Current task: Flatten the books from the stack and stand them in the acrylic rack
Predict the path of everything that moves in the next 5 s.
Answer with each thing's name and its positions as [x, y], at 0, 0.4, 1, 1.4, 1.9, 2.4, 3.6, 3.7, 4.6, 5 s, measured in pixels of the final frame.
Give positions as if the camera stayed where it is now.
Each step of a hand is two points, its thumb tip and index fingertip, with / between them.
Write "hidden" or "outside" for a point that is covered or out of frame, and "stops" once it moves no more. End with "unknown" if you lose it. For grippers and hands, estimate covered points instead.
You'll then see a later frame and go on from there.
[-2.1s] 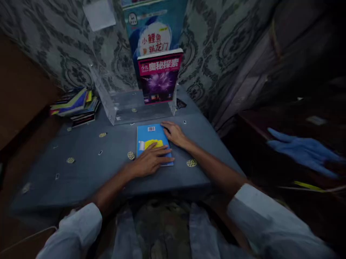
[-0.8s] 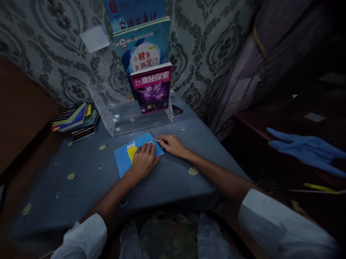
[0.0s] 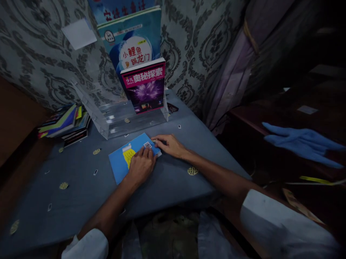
blue book with yellow heart: [134, 156] [134, 156] [134, 156] [135, 155] [138, 158] [145, 148] stops
left hand: [155, 155]/[152, 150] [155, 155]/[152, 151] [156, 157]/[153, 150] [143, 153]/[142, 148] [131, 152]/[127, 152] [134, 149]/[131, 149] [159, 159]/[158, 153] [159, 158]/[158, 153] [153, 146]/[155, 137] [151, 137]/[152, 128]
right hand: [156, 142]/[149, 140] [157, 142]/[149, 140] [156, 145]/[149, 144] [155, 147]/[149, 147] [157, 141]/[150, 139] [151, 136]/[145, 130] [159, 146]/[152, 145] [158, 146]/[151, 145] [158, 163]/[151, 136] [159, 163]/[150, 144]

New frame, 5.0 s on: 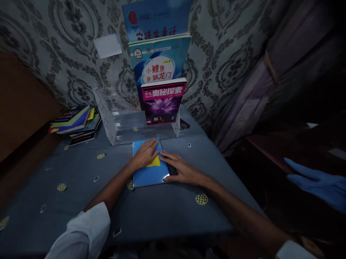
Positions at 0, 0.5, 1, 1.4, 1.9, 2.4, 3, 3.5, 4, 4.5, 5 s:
blue book with yellow heart: [150, 162] [151, 161] [151, 161] [151, 161] [153, 179] [155, 213] [156, 209] [150, 178] [149, 167] [149, 157] [152, 164]
left hand: [158, 151]/[159, 141] [152, 148]/[155, 141] [141, 150]/[143, 141] [141, 149]/[143, 142] [142, 165]/[145, 155] [143, 193]/[147, 179] [144, 193]/[147, 179] [123, 181]/[134, 167] [121, 160]/[133, 155] [132, 143]/[140, 148] [138, 153]/[139, 150]
right hand: [163, 181]/[156, 158] [154, 154]/[150, 142] [155, 154]/[152, 142] [154, 154]/[151, 143] [158, 172]/[154, 159] [187, 248]/[168, 207] [182, 234]/[168, 211] [171, 179]/[168, 181] [166, 166]/[169, 175] [160, 146]/[166, 157] [160, 153]/[167, 162]

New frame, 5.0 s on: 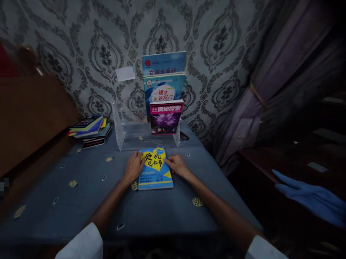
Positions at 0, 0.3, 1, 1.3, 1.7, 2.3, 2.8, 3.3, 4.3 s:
left hand: [144, 158]/[144, 156] [145, 156]/[146, 153] [145, 156]/[146, 150] [145, 156]/[145, 150] [145, 156]/[146, 150] [145, 156]/[147, 151] [153, 154]/[158, 149] [160, 154]/[165, 150] [162, 186]/[172, 183]
right hand: [163, 160]/[169, 167] [163, 159]/[165, 166] [153, 160]/[152, 151] [158, 156]/[157, 149] [159, 156]/[157, 149] [163, 151]/[160, 147] [166, 147]/[160, 145] [166, 146]/[161, 144] [163, 148]/[161, 147]

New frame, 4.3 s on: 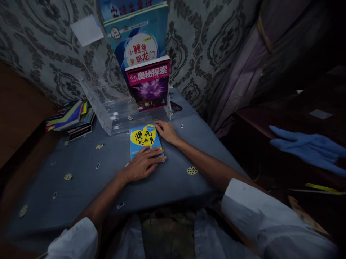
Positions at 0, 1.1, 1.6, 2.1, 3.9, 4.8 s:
right hand: [155, 124]/[152, 124] [153, 132]/[150, 127] [154, 133]/[150, 128] [154, 132]/[151, 128] [148, 147]/[149, 135] [153, 134]/[153, 133]

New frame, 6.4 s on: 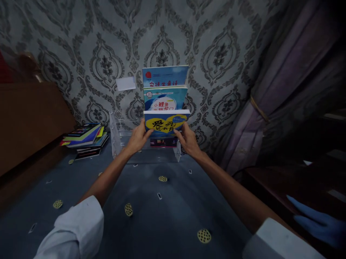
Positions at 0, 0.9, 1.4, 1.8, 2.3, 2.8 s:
blue book with yellow heart: [165, 124] [163, 130] [165, 130] [166, 130] [168, 131] [169, 131]
left hand: [152, 129]/[150, 121] [154, 136]/[149, 133] [155, 137]/[150, 136] [155, 135]/[150, 131] stops

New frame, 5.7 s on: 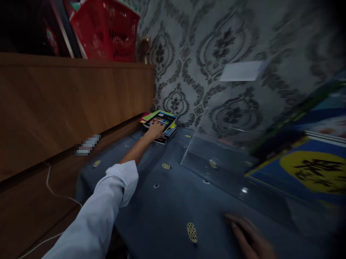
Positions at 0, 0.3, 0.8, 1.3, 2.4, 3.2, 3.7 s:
black book with colorful pictures: [161, 122] [161, 122] [162, 137] [156, 177] [226, 250] [237, 250] [230, 254]
left hand: [165, 135]/[165, 126] [161, 129]/[164, 128] [159, 150]/[163, 148] [162, 166]/[161, 156] [214, 220]/[212, 201] [213, 209]/[222, 203] [217, 210]/[222, 205]
right hand: [231, 224]/[222, 218] [232, 223]/[222, 217] [231, 224]/[220, 217] [233, 227]/[220, 220] [224, 222]/[219, 208] [226, 226]/[216, 206] [227, 225]/[227, 206]

